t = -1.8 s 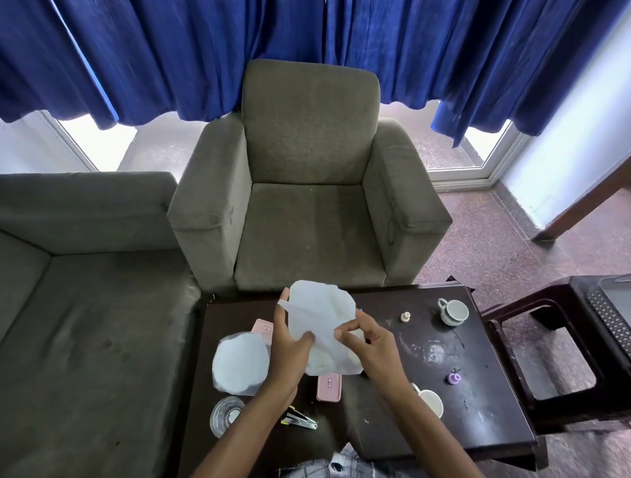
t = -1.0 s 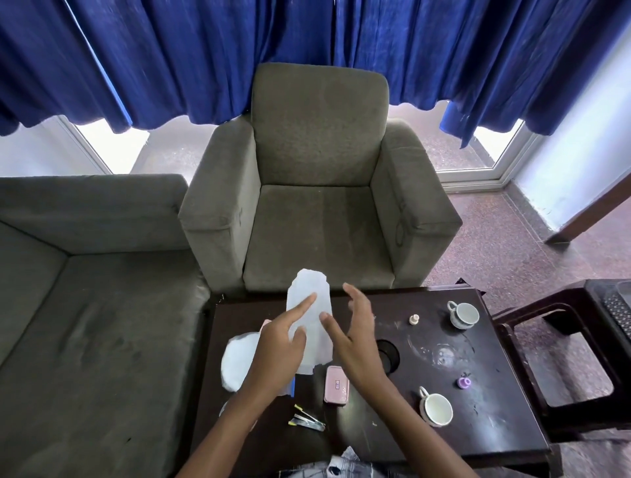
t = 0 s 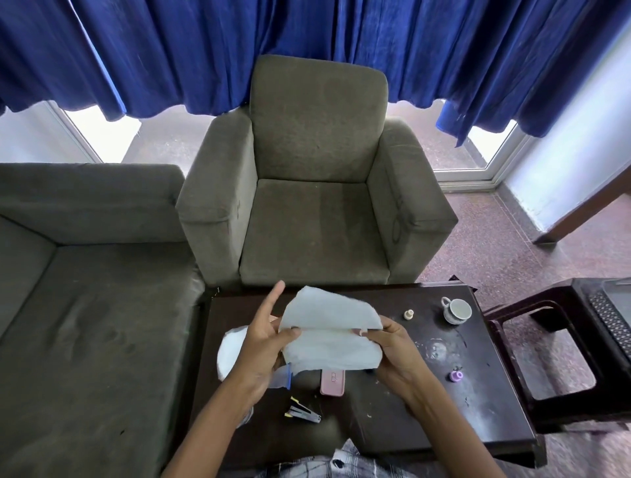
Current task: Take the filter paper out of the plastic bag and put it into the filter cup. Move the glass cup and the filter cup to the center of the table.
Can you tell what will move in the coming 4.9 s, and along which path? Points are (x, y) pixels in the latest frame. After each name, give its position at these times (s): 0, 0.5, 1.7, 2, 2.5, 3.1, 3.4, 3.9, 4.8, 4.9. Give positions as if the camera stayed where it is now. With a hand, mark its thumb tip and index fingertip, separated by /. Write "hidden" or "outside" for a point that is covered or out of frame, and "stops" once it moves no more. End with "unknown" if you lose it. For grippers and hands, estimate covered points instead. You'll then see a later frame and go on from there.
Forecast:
white filter paper: (330, 329) (333, 365) (380, 350) (384, 350) (383, 350) (383, 350) (383, 350) (383, 350) (360, 313) (355, 307)
black filter cup: (375, 352) (375, 352) (375, 352) (375, 352) (375, 352) (375, 352) (375, 352) (375, 352) (354, 316) (349, 309)
clear glass cup: (246, 416) (246, 416) (246, 416) (246, 416) (246, 416) (202, 347) (271, 318) (337, 267) (329, 273) (328, 275)
left hand: (299, 330)/(293, 286) (309, 359)/(304, 346) (318, 365)/(324, 362) (311, 378)/(315, 375) (235, 415)/(229, 405) (242, 422)/(245, 385) (281, 391)/(289, 359) (322, 327)/(329, 301) (320, 322)/(306, 295) (321, 320)/(307, 295)
right hand: (353, 337)/(349, 325) (367, 327)/(349, 325) (404, 345)/(394, 342) (401, 344)/(406, 335) (353, 421)/(351, 425) (350, 461)/(342, 466) (363, 424)/(366, 427) (394, 376)/(390, 366) (364, 324)/(363, 322) (360, 317)/(359, 315)

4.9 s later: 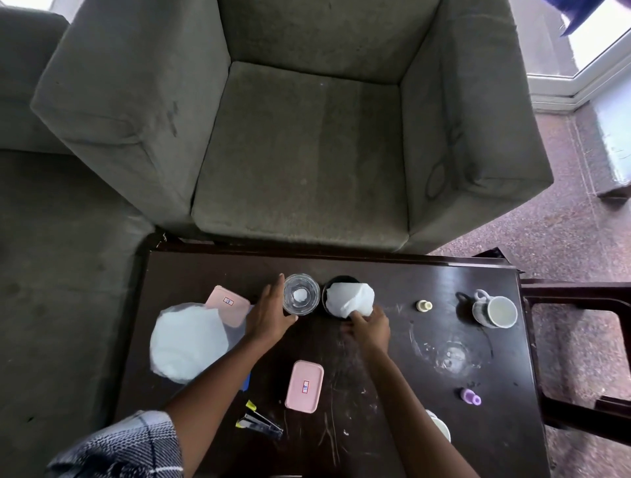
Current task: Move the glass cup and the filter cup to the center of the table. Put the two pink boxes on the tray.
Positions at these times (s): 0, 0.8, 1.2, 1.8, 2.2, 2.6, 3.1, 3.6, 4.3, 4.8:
white filter paper: (350, 300) (359, 295) (374, 301) (348, 295) stops
black filter cup: (341, 297) (350, 295) (365, 300) (341, 294) stops
pink lidded box: (305, 386) (305, 386) (305, 386) (305, 386) (305, 386) (305, 386) (305, 386) (299, 410) outside outside
pink lidded box: (228, 306) (228, 306) (228, 306) (228, 306) (228, 306) (239, 309) (228, 298) (190, 335) outside outside
left hand: (296, 315)/(280, 273) (295, 313)/(282, 275) (298, 312)/(281, 275) (302, 312)/(283, 274) (298, 302)/(285, 275) (229, 292)/(241, 277) (211, 284)/(217, 279) (164, 338)/(168, 325) outside outside
right hand: (354, 317)/(354, 311) (367, 313)/(363, 312) (380, 318)/(377, 323) (360, 313)/(351, 316) (360, 313)/(351, 317) (355, 373)/(350, 365) (319, 402)/(314, 399) (315, 424)/(314, 436) outside outside

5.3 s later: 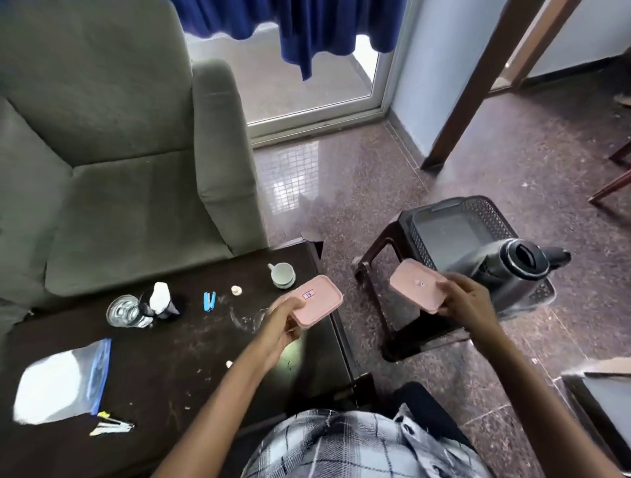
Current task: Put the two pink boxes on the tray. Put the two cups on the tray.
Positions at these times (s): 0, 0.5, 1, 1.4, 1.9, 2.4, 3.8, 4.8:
pink lidded box: (420, 285) (471, 214) (424, 230) (432, 224) stops
pink lidded box: (314, 301) (432, 235) (460, 233) (463, 232) (465, 220) (447, 241) (439, 245) (439, 245)
left hand: (303, 305)/(307, 296) (419, 241)/(416, 235) (452, 237)/(444, 233) (455, 233)/(446, 231) (460, 219)/(430, 222) (451, 252)/(445, 250) (335, 386)/(337, 376) (173, 475)/(177, 465)
right hand: (439, 284)/(431, 275) (475, 205)/(481, 201) (436, 222)/(432, 222) (449, 214)/(452, 211) (466, 226)/(461, 223) (457, 242)/(448, 242) (370, 320)/(367, 327) (258, 379)/(259, 385)

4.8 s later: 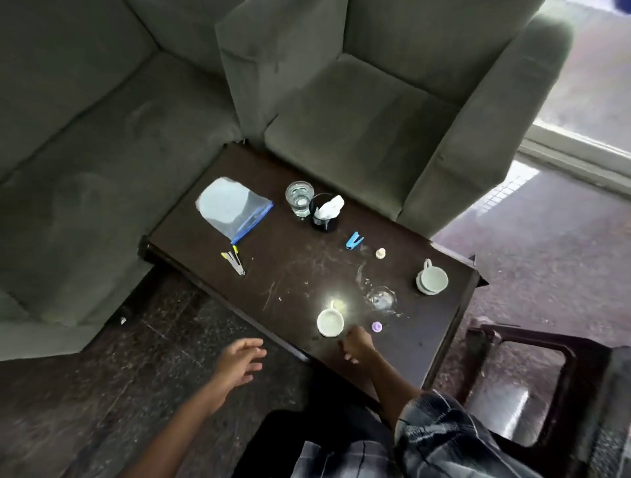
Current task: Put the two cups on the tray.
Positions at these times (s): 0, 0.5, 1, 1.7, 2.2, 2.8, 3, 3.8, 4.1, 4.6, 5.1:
white ceramic cup: (330, 321) (330, 323) (335, 292) (370, 259) (378, 269) outside outside outside outside outside outside
white ceramic cup: (432, 280) (432, 280) (432, 280) (430, 277) (429, 293) outside outside outside outside outside outside
left hand: (260, 348)/(265, 344) (284, 334)/(289, 330) (342, 319)/(331, 266) (378, 287)/(363, 244) (385, 299)/(369, 252) (477, 463)/(457, 383) outside/(577, 437) outside outside outside outside
right hand: (345, 340)/(342, 345) (344, 329)/(337, 316) (351, 299)/(338, 298) (415, 292)/(417, 269) (420, 300)/(421, 275) outside/(596, 453) outside outside outside outside outside

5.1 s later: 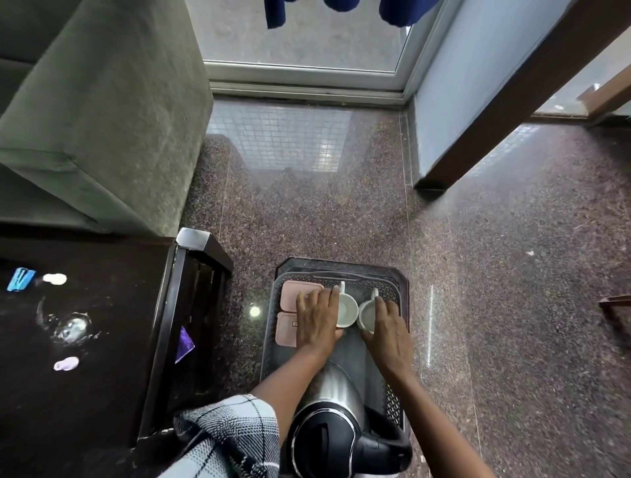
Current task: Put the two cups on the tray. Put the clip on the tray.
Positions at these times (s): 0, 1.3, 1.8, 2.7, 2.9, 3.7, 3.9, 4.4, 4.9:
small blue clip: (21, 279) (21, 279) (21, 279) (21, 279) (21, 279) (21, 279) (21, 279) (18, 277) outside
left hand: (344, 351)/(332, 301) outside outside outside outside outside outside outside outside
right hand: (359, 326)/(377, 297) outside outside outside outside outside outside outside/(13, 265) outside

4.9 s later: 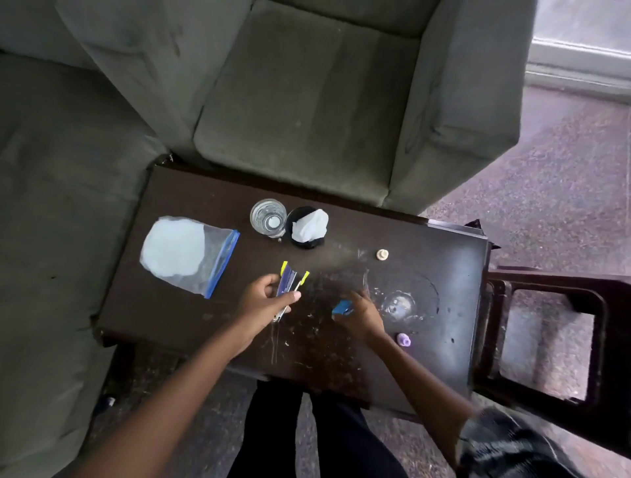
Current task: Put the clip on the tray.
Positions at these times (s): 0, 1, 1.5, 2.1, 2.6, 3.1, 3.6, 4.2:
grey clip with yellow tips: (288, 286) (473, 442) outside outside outside outside outside outside
small blue clip: (342, 307) outside outside outside outside outside outside hidden
left hand: (298, 292)/(292, 280) outside/(505, 461) outside outside outside outside outside outside
right hand: (333, 318)/(340, 298) outside outside outside outside outside outside outside

